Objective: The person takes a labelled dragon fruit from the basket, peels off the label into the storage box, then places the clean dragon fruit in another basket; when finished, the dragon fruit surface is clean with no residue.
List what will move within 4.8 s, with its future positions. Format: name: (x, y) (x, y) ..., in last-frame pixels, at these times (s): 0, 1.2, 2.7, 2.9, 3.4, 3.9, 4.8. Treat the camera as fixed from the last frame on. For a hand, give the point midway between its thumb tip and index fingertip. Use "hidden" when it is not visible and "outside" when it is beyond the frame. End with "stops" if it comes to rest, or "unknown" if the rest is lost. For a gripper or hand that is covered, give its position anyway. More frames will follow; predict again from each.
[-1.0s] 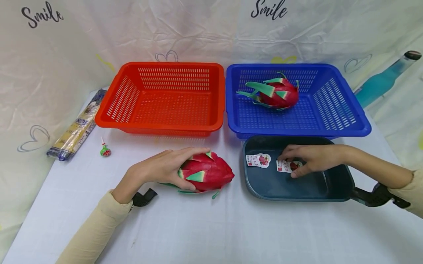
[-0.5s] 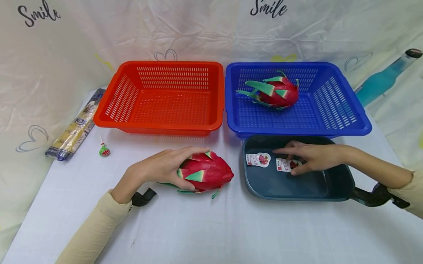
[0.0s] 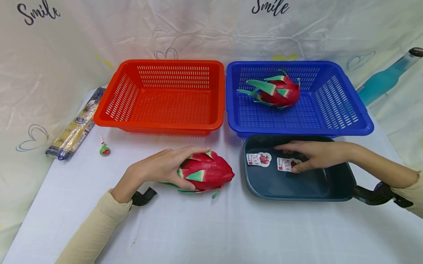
right hand: (290, 160) (365, 112) (366, 112) (365, 111) stops

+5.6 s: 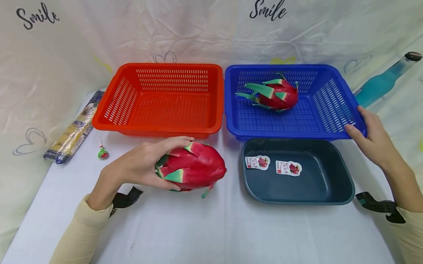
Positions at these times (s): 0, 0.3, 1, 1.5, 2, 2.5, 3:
red dragon fruit with green scales: (192, 166) (185, 161) (163, 153) (152, 145) (202, 105) (272, 72) (312, 60)
left hand: (190, 168) (184, 163) (159, 155) (146, 147) (195, 109) (267, 71) (310, 59)

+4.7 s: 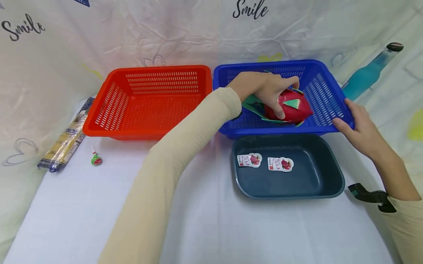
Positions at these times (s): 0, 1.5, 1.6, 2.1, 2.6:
red dragon fruit with green scales: (288, 107) (277, 115) stops
left hand: (299, 104) (282, 112) (280, 112) (284, 108) (281, 99)

